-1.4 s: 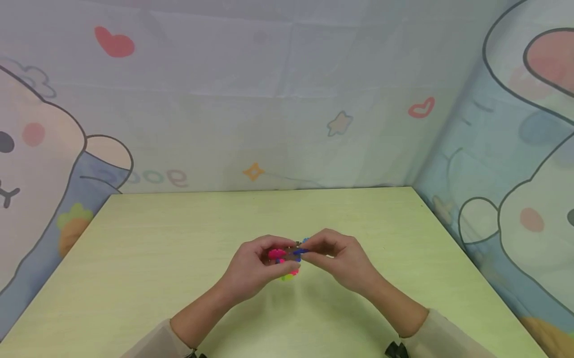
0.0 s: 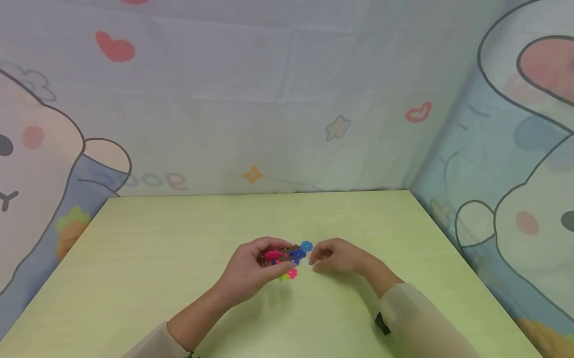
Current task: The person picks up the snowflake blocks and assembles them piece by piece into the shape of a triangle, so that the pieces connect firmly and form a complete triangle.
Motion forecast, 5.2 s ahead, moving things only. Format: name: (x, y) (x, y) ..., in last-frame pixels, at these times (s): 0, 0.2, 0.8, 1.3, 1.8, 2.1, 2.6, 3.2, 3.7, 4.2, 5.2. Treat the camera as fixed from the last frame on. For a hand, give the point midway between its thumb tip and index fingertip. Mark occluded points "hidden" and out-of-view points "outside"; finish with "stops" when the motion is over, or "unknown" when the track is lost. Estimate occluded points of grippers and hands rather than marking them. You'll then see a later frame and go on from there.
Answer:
white snowflake block: (310, 264) (312, 264) (316, 264) (320, 259) (313, 255) (312, 255) (312, 256) (310, 259) (307, 258) (307, 255) (304, 253)
right hand: (309, 259) (308, 258) (312, 256) (311, 248) (310, 246) (308, 246) (306, 248) (305, 253) (304, 252) (306, 246) (307, 242)

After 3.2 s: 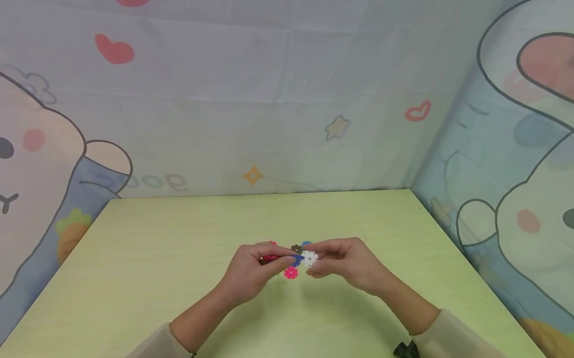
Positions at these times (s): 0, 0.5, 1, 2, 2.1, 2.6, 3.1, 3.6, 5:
dark blue snowflake block: (297, 258) (296, 257) (294, 255) (291, 253) (292, 253) (292, 254) (291, 255) (289, 255) (284, 253)
white snowflake block: (309, 259) (307, 258) (306, 255) (304, 253) (303, 254) (304, 254) (302, 255) (301, 254) (297, 254)
light blue snowflake block: (307, 244) (307, 244) (307, 244) (307, 244) (307, 244) (311, 245) (319, 251) (317, 250) (309, 250)
right hand: (305, 253) (304, 252) (306, 246) (307, 242) (306, 241) (307, 243) (316, 243) (314, 243) (308, 246)

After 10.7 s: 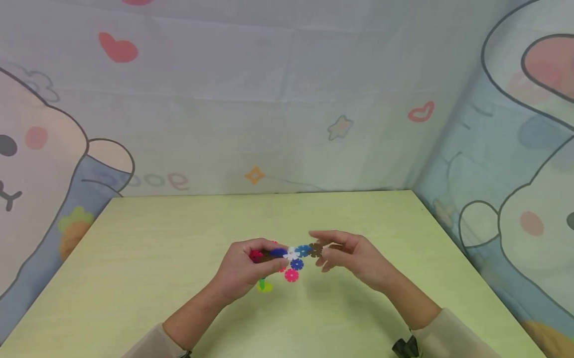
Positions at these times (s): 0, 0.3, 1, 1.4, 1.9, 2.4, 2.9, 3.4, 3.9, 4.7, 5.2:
multicolored snowflake block assembly: (257, 257) (261, 255) (273, 242) (280, 238) (283, 237) (281, 249) (275, 274) (271, 281) (274, 281) (280, 278) (283, 279)
dark blue snowflake block: (279, 253) (282, 250) (294, 231) (302, 222) (302, 228) (297, 251) (292, 275) (290, 285) (294, 287) (301, 285) (304, 286)
white snowflake block: (291, 254) (295, 252) (306, 231) (313, 222) (312, 229) (305, 246) (303, 273) (300, 286) (306, 288) (312, 287) (315, 288)
light blue snowflake block: (304, 251) (306, 249) (314, 232) (321, 223) (321, 230) (315, 245) (313, 269) (310, 283) (316, 286) (323, 285) (326, 286)
brown snowflake block: (317, 250) (319, 250) hidden hidden hidden hidden (323, 269) (318, 283) (325, 286) (333, 284) (335, 286)
dark blue snowflake block: (297, 264) (297, 264) (297, 264) (297, 264) (297, 264) (297, 264) (297, 264) (297, 264) (298, 264) (301, 253) (297, 256)
left hand: (286, 253) (289, 250) (281, 236) (280, 248) (279, 249) (281, 246) (280, 252) (280, 256) stops
right hand: (312, 241) (307, 250) (312, 228) (319, 220) (318, 222) (312, 236) (311, 255) (303, 256) (294, 258) (298, 244) (293, 247)

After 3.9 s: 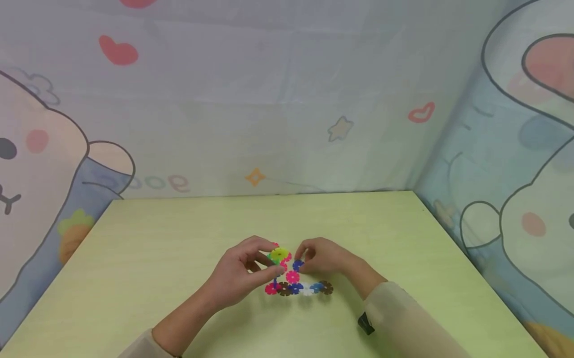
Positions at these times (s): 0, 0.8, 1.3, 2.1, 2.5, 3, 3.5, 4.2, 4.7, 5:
multicolored snowflake block assembly: (274, 282) (281, 280) (284, 281) (283, 274) (283, 281) (278, 283) (273, 284) stops
dark blue snowflake block: (295, 288) (302, 287) (305, 288) (306, 279) (307, 287) (300, 288) (295, 293) stops
white snowflake block: (307, 289) (313, 289) (316, 290) (316, 281) (318, 290) (311, 289) (307, 294) stops
light blue snowflake block: (317, 287) (324, 287) (327, 288) (327, 279) (329, 289) (322, 288) (318, 293) stops
brown snowflake block: (326, 287) (334, 286) (336, 287) (337, 281) (341, 290) (333, 288) (328, 294) stops
dark blue snowflake block: (299, 266) (302, 255) (298, 258) (295, 255) (294, 259) (288, 260) stops
right hand: (295, 259) (299, 246) (293, 248) (293, 249) (291, 252) (286, 252) (295, 254) (290, 267) (294, 267) (296, 266)

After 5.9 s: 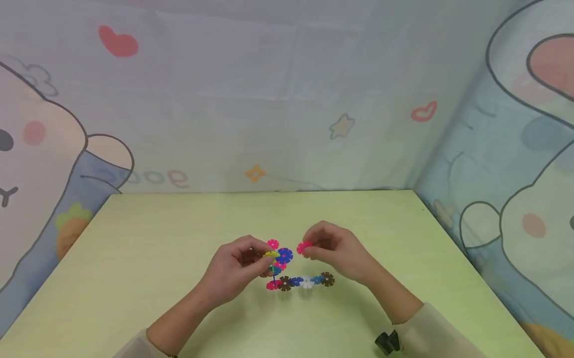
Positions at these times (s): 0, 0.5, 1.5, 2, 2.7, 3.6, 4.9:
pink snowflake block: (304, 248) (303, 251) (299, 253) (298, 250) (293, 253) (287, 253) (289, 258)
left hand: (273, 254) (275, 254) (283, 257) (290, 251) (285, 253) (279, 254) (281, 258)
right hand: (301, 244) (298, 246) (297, 251) (299, 247) (298, 246) (292, 253) (292, 256)

